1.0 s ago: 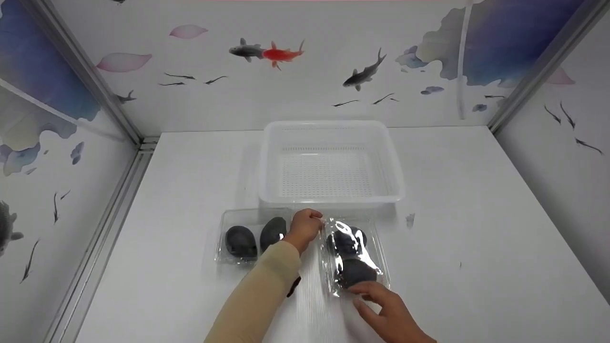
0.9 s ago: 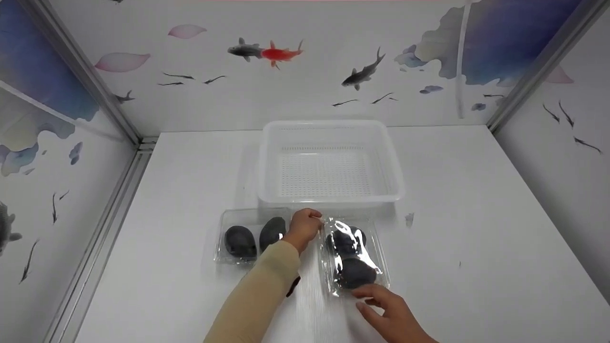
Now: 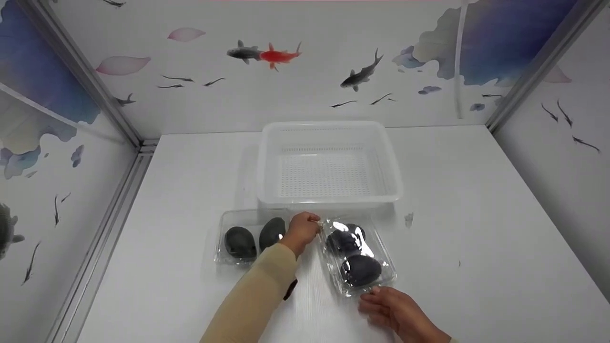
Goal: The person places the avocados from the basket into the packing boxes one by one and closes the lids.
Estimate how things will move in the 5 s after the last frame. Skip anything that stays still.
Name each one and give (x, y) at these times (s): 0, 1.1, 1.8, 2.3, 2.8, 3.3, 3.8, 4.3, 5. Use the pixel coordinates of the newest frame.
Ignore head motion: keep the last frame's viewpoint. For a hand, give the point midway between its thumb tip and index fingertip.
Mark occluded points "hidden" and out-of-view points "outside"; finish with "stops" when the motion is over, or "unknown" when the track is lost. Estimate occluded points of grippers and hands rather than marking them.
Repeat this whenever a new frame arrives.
clear plastic clamshell box with two avocados: (356, 255) (364, 250) (359, 245) (357, 242) (357, 243) (356, 241) (353, 237) stops
left hand: (324, 225) (325, 247) (325, 258) (327, 256) (327, 257) (328, 260) (326, 256) stops
right hand: (372, 290) (397, 269) (397, 253) (397, 251) (395, 270) (393, 263) (389, 258) stops

